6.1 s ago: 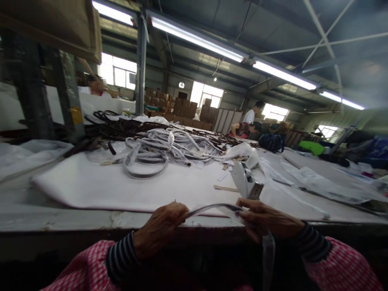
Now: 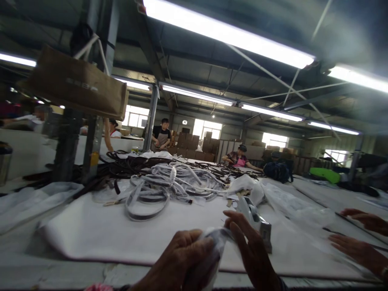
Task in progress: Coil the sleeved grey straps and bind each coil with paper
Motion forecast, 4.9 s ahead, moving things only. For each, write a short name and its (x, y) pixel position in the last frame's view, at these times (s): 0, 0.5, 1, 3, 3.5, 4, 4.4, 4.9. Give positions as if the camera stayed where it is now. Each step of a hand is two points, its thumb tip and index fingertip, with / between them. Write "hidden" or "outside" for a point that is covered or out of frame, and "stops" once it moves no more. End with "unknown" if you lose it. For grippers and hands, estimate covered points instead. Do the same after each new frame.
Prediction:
grey strap in clear sleeve: (212, 247) (203, 199) (200, 205) (192, 228) (189, 222) (193, 211) (196, 227) (201, 238)
left hand: (216, 234)/(207, 263) (197, 166)/(205, 169) (204, 190)/(202, 196) unknown
right hand: (231, 222)/(224, 216) (208, 210)/(201, 216) (201, 221)/(195, 225) (210, 219)/(208, 253) (193, 231)/(194, 227) (196, 217)/(201, 216) (203, 227)/(202, 227) (210, 252)/(202, 230)

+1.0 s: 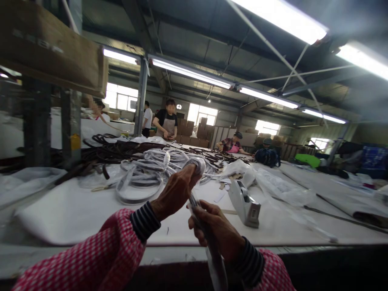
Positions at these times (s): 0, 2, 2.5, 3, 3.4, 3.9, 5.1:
grey strap in clear sleeve: (194, 190) (185, 212) (183, 206) (187, 196) (190, 210) (194, 219) (197, 214)
right hand: (195, 206)/(189, 209) (204, 203)/(202, 234) (187, 214)/(188, 210) (190, 201)/(195, 200) (197, 209)/(195, 209) (203, 231)/(196, 212) (205, 219)/(201, 220)

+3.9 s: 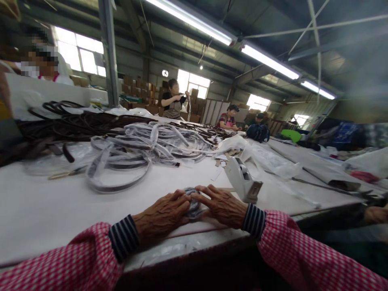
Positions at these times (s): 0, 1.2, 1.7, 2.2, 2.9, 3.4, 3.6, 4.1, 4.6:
grey strap in clear sleeve: (192, 204) (195, 198) (192, 191) (198, 180) (196, 184) (199, 187) (197, 186) (206, 194) (206, 195)
paper strip: (227, 190) (227, 190) (227, 190) (216, 189) (220, 195) (215, 192) (213, 191) hidden hidden
left hand: (188, 218)/(193, 209) (192, 208)/(199, 205) (189, 206)/(197, 203) (201, 180)/(193, 192) (198, 177)/(200, 183) (203, 179)/(205, 186) (200, 176)/(202, 186) unknown
right hand: (203, 215)/(194, 196) (204, 202)/(200, 202) (203, 206)/(199, 204) (226, 191)/(223, 192) (217, 195)/(220, 201) (205, 186)/(205, 191) (216, 186)/(213, 178) (210, 208)/(208, 210) (210, 209)/(207, 211)

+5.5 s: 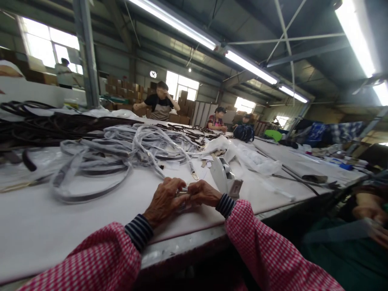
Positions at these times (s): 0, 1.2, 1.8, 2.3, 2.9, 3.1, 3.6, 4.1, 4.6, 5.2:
grey strap in clear sleeve: (183, 194) (186, 192) (187, 198) (186, 196) (186, 190) (185, 188) (184, 186) (184, 187) (186, 188) (177, 211)
paper strip: hidden hidden (189, 206) (189, 202) (188, 194) (188, 192) (188, 187) (187, 189) (186, 188) (182, 210)
piece of clear tape: hidden hidden hidden (236, 176) (240, 178) (241, 188) (234, 197) (190, 188) (187, 188) hidden
left hand: (187, 196)/(185, 193) (190, 206)/(184, 210) (190, 208)/(185, 210) (190, 206)/(185, 208) (188, 197)/(182, 199) (188, 194)/(181, 197) (186, 189)/(183, 193) (186, 191)/(182, 193) (184, 185)/(182, 196) (183, 209)/(177, 219)
right hand: (186, 203)/(192, 200) (191, 207)/(189, 207) (197, 220)/(188, 203) (238, 179)/(237, 180) (241, 178)/(244, 181) (242, 185)/(244, 189) (229, 197)/(234, 204) (189, 187)/(195, 196) (189, 187)/(192, 199) (185, 213)/(184, 211)

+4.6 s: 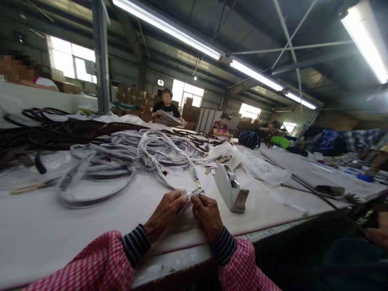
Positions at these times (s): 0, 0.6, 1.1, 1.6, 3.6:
grey strap in clear sleeve: (188, 196) (178, 222) hidden hidden hidden
paper strip: (189, 197) (182, 220) hidden hidden hidden
grey strap in clear sleeve: (164, 152) (164, 152) (164, 152) (172, 156) (172, 275)
left hand: (187, 194)/(184, 205) (185, 220)/(178, 231) unknown
right hand: (191, 196)/(195, 209) (186, 225)/(186, 222) (177, 240)/(175, 213) (185, 190)/(181, 192) unknown

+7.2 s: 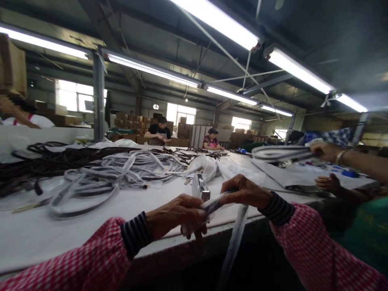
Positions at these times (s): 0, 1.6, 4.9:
grey strap in clear sleeve: (233, 206) (205, 252) (176, 220)
left hand: (210, 213)/(207, 221) (197, 272)/(190, 273) (180, 195)/(185, 216)
right hand: (220, 201)/(225, 203) (214, 263)/(213, 247) (186, 222)/(189, 204)

